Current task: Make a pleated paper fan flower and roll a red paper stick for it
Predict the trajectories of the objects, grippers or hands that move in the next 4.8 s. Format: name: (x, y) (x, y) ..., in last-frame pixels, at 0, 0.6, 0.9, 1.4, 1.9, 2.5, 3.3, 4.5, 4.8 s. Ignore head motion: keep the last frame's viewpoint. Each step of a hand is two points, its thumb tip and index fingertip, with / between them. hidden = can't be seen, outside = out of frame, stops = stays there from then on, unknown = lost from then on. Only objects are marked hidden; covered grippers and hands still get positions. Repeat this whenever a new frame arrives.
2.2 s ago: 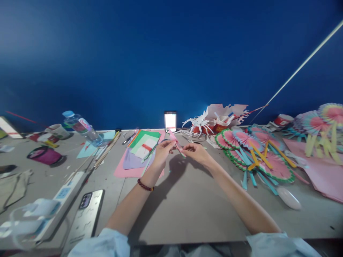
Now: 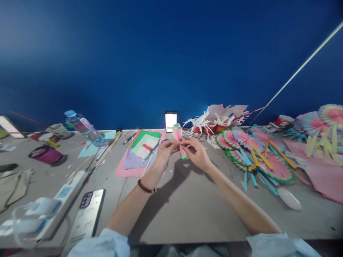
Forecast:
pink pleated paper fan with green edge: (180, 143) (180, 144) (180, 144) (180, 144) (180, 144) (182, 145) (167, 136) (172, 138) (173, 138)
left hand: (181, 142)/(179, 143) (180, 142)/(179, 144) (180, 142)/(179, 144) (180, 143)/(179, 146) (180, 143)/(179, 145) (182, 146)/(181, 147) (167, 136)/(165, 137) (174, 139)/(169, 140) (176, 140)/(171, 141)
right hand: (183, 146)/(180, 145) (182, 147)/(179, 147) (183, 148)/(178, 146) (183, 148)/(178, 147) (183, 148)/(179, 147) (184, 146)/(184, 148) (183, 152)/(181, 155) (189, 143)/(187, 143) (186, 146)/(183, 146)

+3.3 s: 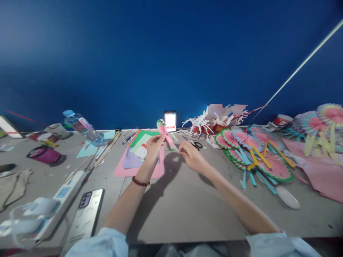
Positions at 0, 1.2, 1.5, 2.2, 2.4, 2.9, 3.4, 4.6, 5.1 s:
pink pleated paper fan with green edge: (166, 136) (171, 137) (173, 138) (176, 141) stops
left hand: (167, 135)/(165, 137) (173, 138)/(168, 139) (175, 140)/(170, 140) (179, 143)/(177, 143) (179, 143)/(177, 143) (180, 143)/(176, 145) (180, 145)/(176, 147) (180, 142)/(177, 145) (181, 142)/(177, 145)
right hand: (182, 152)/(180, 154) (188, 143)/(187, 143) (185, 146)/(182, 145) (186, 145)/(183, 146) (185, 145)/(184, 147) (186, 144)/(184, 146) (185, 145)/(182, 146) (187, 143)/(185, 146) (187, 143)/(186, 146)

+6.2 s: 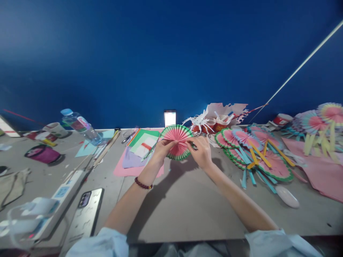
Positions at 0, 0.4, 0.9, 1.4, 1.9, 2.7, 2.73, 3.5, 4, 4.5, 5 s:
left hand: (179, 141)/(176, 144) (179, 142)/(176, 143) (182, 144)/(180, 145) (183, 145)/(181, 145) (175, 139)/(172, 141) (173, 138)/(170, 140) (173, 138)/(170, 140) (174, 139)/(172, 142) (176, 140)/(174, 143) (174, 139)/(172, 141) (177, 141)/(174, 143)

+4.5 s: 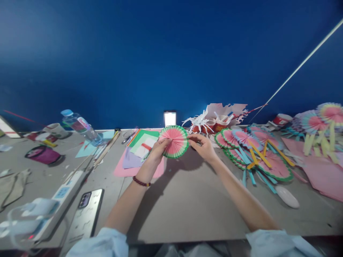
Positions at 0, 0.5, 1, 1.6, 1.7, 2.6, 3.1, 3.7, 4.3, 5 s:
pink pleated paper fan with green edge: (174, 141) (176, 142) (176, 141) (179, 143) (179, 143) (182, 144) (182, 144) (180, 142) stops
left hand: (174, 139)/(172, 142) (177, 141)/(174, 144) (177, 140)/(174, 142) (182, 143)/(179, 143) (183, 143)/(180, 143) (185, 144)/(183, 143) (186, 146)/(183, 144) (183, 144)/(181, 142) (184, 144)/(182, 143) (182, 144)/(178, 142)
right hand: (189, 141)/(187, 137) (187, 141)/(186, 142) (189, 140)/(186, 141) (186, 144)/(183, 144) (186, 143)/(183, 143) stops

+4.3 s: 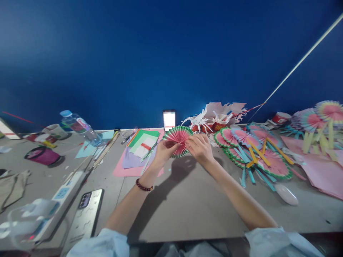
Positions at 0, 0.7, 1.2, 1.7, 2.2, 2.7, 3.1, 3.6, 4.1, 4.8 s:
pink pleated paper fan with green edge: (179, 142) (178, 142) (175, 140) (175, 140) (174, 139) (172, 138) (180, 144) (183, 140) (182, 147) (180, 153)
left hand: (183, 144)/(181, 142) (181, 143)/(178, 142) (178, 141)/(175, 141) (178, 141)/(175, 141) (175, 140)/(172, 140) (175, 139)/(173, 138) (182, 144)/(179, 143) (175, 141)/(173, 138) (174, 140)/(171, 135) (179, 145)/(176, 140)
right hand: (186, 142)/(184, 143) (186, 142)/(185, 143) (188, 141)/(185, 141) (187, 141)/(184, 142) (189, 139)/(188, 140) (191, 137)/(188, 131) (185, 142)/(184, 140) (187, 140)/(186, 137) (189, 139)/(187, 138) (182, 146)/(181, 145)

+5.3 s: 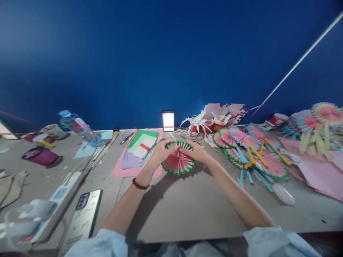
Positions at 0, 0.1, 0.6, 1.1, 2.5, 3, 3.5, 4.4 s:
pink pleated paper fan with green edge: (178, 156) (178, 156) (179, 158) (181, 150) (181, 143) (181, 144) stops
left hand: (180, 147)/(178, 142) (180, 148)/(178, 142) (181, 148)/(178, 143) (175, 141)/(170, 141) (181, 146)/(180, 143) (182, 147)/(181, 144) (177, 145)/(170, 133) (178, 149)/(178, 143)
right hand: (180, 150)/(179, 148) (180, 150)/(179, 148) (179, 151)/(180, 143) (186, 140)/(187, 133) (184, 142)/(182, 144) (185, 143)/(182, 145) stops

